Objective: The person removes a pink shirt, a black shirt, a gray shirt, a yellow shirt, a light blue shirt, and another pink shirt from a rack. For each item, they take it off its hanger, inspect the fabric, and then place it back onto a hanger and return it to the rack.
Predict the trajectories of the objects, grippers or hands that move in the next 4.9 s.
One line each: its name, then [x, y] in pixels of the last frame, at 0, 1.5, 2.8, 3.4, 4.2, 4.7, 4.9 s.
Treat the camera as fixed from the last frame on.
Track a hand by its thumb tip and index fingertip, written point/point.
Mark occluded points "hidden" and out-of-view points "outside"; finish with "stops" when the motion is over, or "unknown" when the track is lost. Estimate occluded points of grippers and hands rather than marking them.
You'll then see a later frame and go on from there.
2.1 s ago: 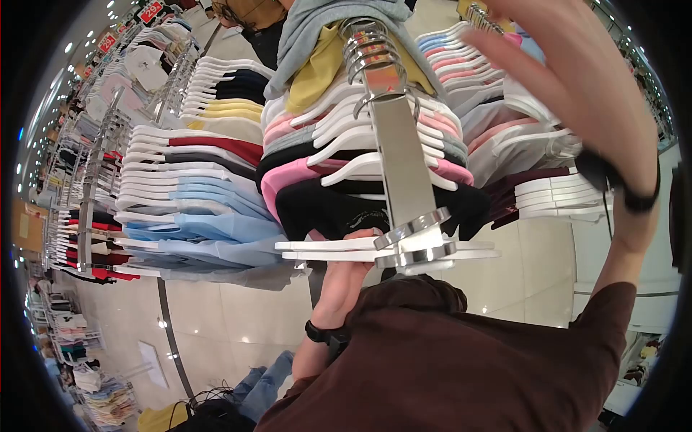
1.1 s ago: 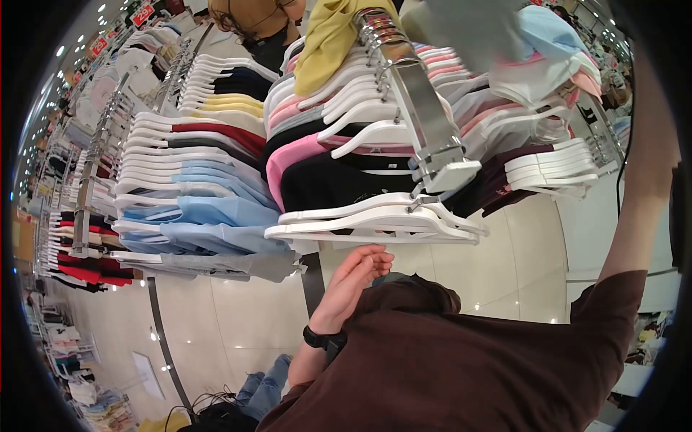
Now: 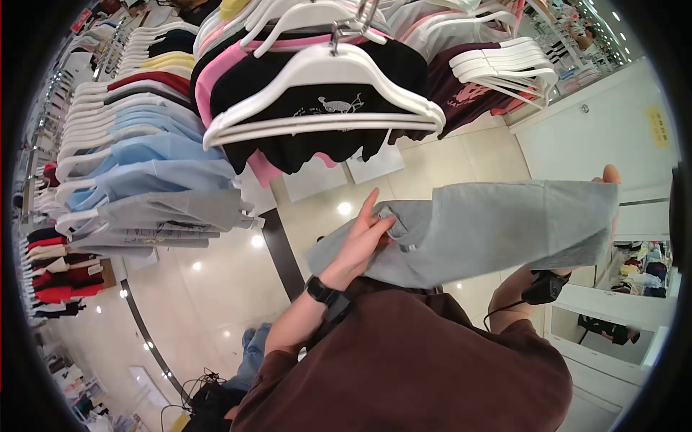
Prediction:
gray shirt: [481, 230] [281, 293] [343, 278] [383, 273] [376, 296] [394, 292] [389, 282]
white hanger: [330, 73] [338, 73] [434, 228] [441, 257] [411, 268] [442, 267] [470, 216]
left hand: [393, 219]/[383, 198] [328, 295]/[327, 289] [335, 278]/[336, 274] [367, 269]/[369, 258] [359, 304]/[356, 276] [386, 304]/[383, 276] [388, 293]/[382, 265]
right hand: [609, 196]/[604, 176] [414, 121]/[421, 100] [445, 221]/[438, 225] [477, 241]/[453, 253] [438, 243]/[425, 261] [473, 228]/[451, 250] [497, 220]/[473, 240]

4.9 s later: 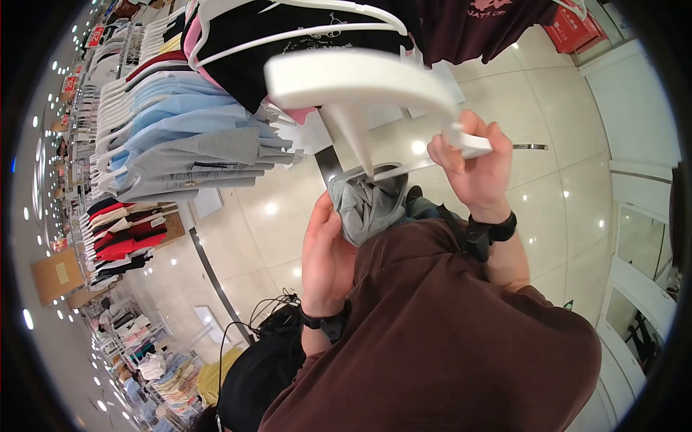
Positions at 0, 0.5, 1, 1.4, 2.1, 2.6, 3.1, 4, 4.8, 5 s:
gray shirt: [368, 205] [369, 218] [380, 178] [396, 171] [392, 184] [396, 186] [356, 147] [318, 120] [235, 24] [210, 51]
white hanger: [427, 108] [397, 179] [409, 177] [412, 177] [412, 166] [407, 143] [359, 105] [354, 104] outside outside
white hanger: [276, 9] [276, 9] [276, 9] [276, 9] [276, 9] [276, 9] [276, 9] [276, 9] [216, 40] [205, 39]
left hand: [336, 212]/[343, 182] [325, 226]/[342, 188] [311, 207]/[317, 193] [342, 190]/[342, 180] [351, 189]/[338, 171] [344, 199]/[334, 191] [277, 164]/[266, 141] [212, 75]/[228, 59] [174, 130]/[200, 125] [171, 142]/[195, 123]
right hand: [495, 123]/[463, 153] [444, 141]/[427, 166] [442, 157]/[452, 162] [423, 172]/[441, 174] [417, 176]/[417, 171] [440, 147]/[431, 134] [408, 106]/[427, 104] [403, 107]/[430, 103] outside outside

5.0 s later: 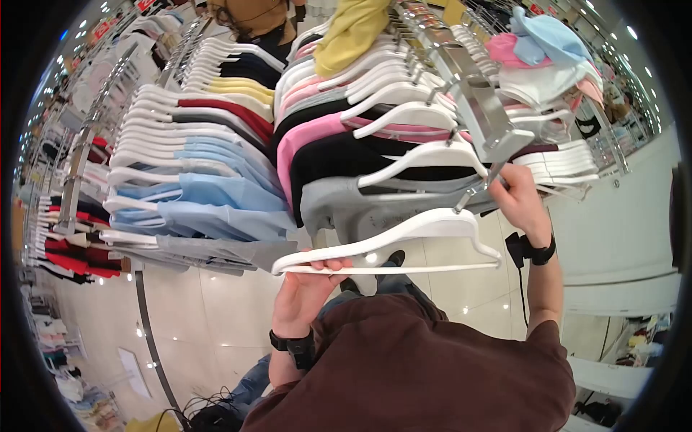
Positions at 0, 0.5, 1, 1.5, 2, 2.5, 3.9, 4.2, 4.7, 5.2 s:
gray shirt: [378, 205] [358, 208] stops
yellow shirt: [351, 32] [351, 32] [349, 26] outside [637, 173] [445, 253] [429, 267] [404, 283] [361, 278] [336, 276]
white hanger: [438, 156] [419, 143] stops
white hanger: [427, 225] [420, 193] [424, 202] [415, 181] stops
left hand: [278, 275]/[315, 266] [269, 240]/[290, 229] [292, 268]/[298, 255] [293, 266]/[300, 254] [378, 303]/[390, 283] [405, 281]/[412, 243] [327, 256]/[321, 260] [308, 257]/[304, 247] [319, 269]/[320, 262] [336, 274]/[338, 264]
right hand: [487, 176]/[502, 183] [526, 77]/[518, 56] [371, 6]/outside unknown

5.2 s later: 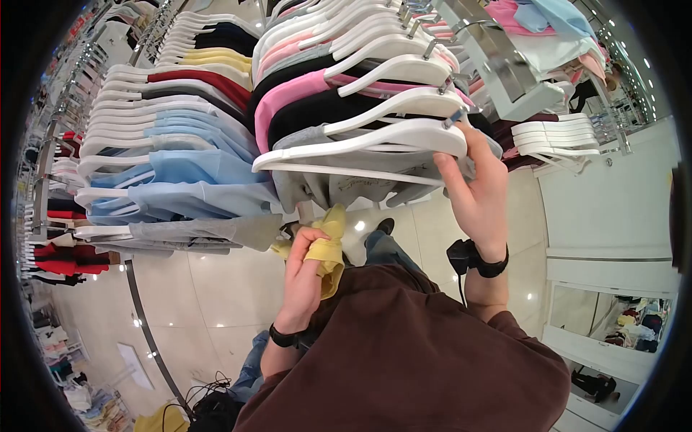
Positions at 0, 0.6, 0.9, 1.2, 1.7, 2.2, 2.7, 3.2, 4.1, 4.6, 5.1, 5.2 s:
yellow shirt: [324, 251] [324, 235] [337, 242] [342, 247] [335, 258] [299, 254] [345, 226] [348, 240] [391, 211] [403, 197] [411, 202] [427, 204]
white hanger: [411, 136] [437, 224] [424, 228] [394, 223] [393, 227] [355, 241] [370, 234] [387, 231] [437, 184] [427, 161] stops
left hand: [325, 249]/[326, 239] [305, 231]/[312, 227] [317, 219]/[328, 205] [318, 231]/[324, 217] [301, 254]/[305, 217] [252, 259]/[262, 227] [300, 235]/[297, 230] [325, 241]/[317, 223] [327, 210]/[318, 200] [319, 198]/[316, 188] [374, 178]/[363, 121] [435, 158]/[436, 87]
right hand: [439, 157]/[453, 127] [504, 231]/[469, 225] [498, 230]/[446, 224] [476, 224]/[415, 224] [466, 219]/[424, 228] [387, 228]/[376, 245] [378, 235]/[387, 234] [393, 234]/[401, 228] [477, 169]/[451, 169] [469, 143]/[456, 141] [447, 152]/[447, 154] [442, 152]/[449, 159]

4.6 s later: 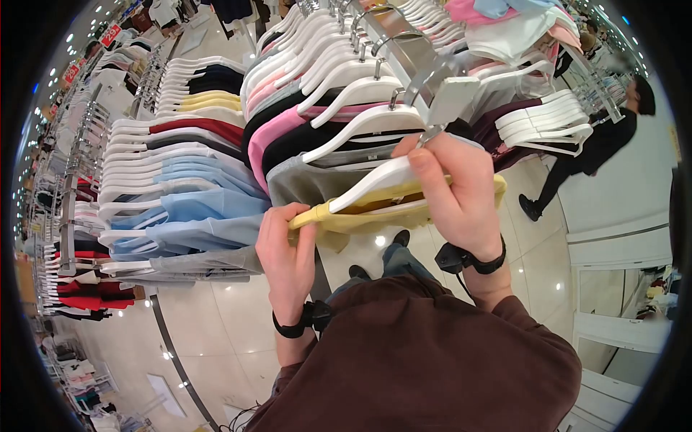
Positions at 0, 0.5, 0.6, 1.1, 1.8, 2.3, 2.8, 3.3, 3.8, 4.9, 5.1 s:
yellow shirt: [373, 212] [375, 216] [391, 215] [399, 217] [400, 222] [362, 213] [367, 203] [358, 206] [356, 209] [376, 216] [372, 219]
white hanger: [389, 175] [382, 176] [387, 177] [415, 177] [413, 168] [400, 162] [392, 161] [404, 172] [417, 184] [411, 173] [406, 175]
left hand: [306, 221]/[302, 213] [336, 200]/[312, 155] [374, 175]/[352, 116] [413, 114]/[413, 89] [409, 108]/[395, 74] [295, 152]/[278, 119] [302, 154]/[290, 119] [282, 146]/[272, 118] [257, 122]/[258, 111] [304, 245]/[295, 227] [300, 237]/[295, 223]
right hand: [415, 153]/[407, 153] [401, 164]/[405, 166] [398, 165]/[408, 170] [387, 192]/[407, 172] [384, 193]/[403, 158] [414, 175]/[428, 142] [428, 156]/[434, 111] [435, 151]/[439, 125] [452, 145]/[451, 139] [467, 162]/[475, 151] [470, 172]/[471, 169]

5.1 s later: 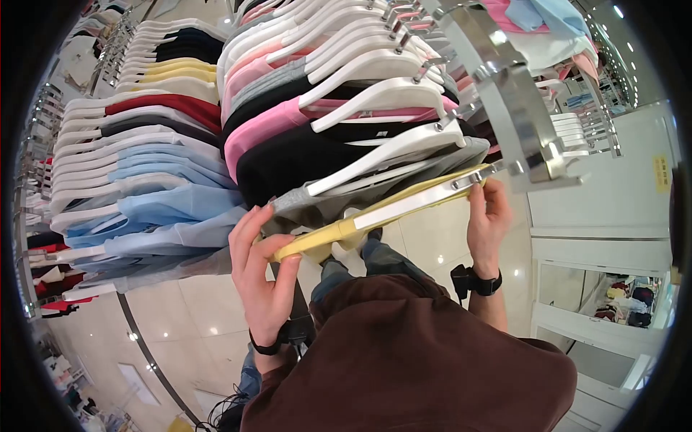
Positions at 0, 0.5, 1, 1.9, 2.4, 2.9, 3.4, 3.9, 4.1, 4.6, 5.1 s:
yellow shirt: [362, 221] [394, 202] stops
bunch of white hangers: [573, 133] [573, 133] [573, 133] [583, 145] [572, 131] [560, 95] [567, 102] [580, 126] [578, 128] [568, 137] [565, 137]
left hand: [292, 255]/[287, 240] [317, 275]/[289, 258] [518, 241]/[525, 219] [543, 158]/[550, 125] [538, 145]/[545, 115] [526, 105]/[528, 82] [530, 122]/[531, 94] [540, 152]/[542, 123] [537, 143]/[540, 118] [559, 156]/[565, 122] [562, 146]/[570, 115]
right hand: [475, 187]/[476, 183] [486, 221]/[481, 214] [525, 250]/[524, 239] [568, 166]/[584, 146] [557, 149]/[556, 134] [563, 103]/[565, 90] [554, 117]/[554, 102] [561, 153]/[563, 134] [566, 138]/[565, 121] [567, 143]/[576, 120] [574, 140]/[581, 121]

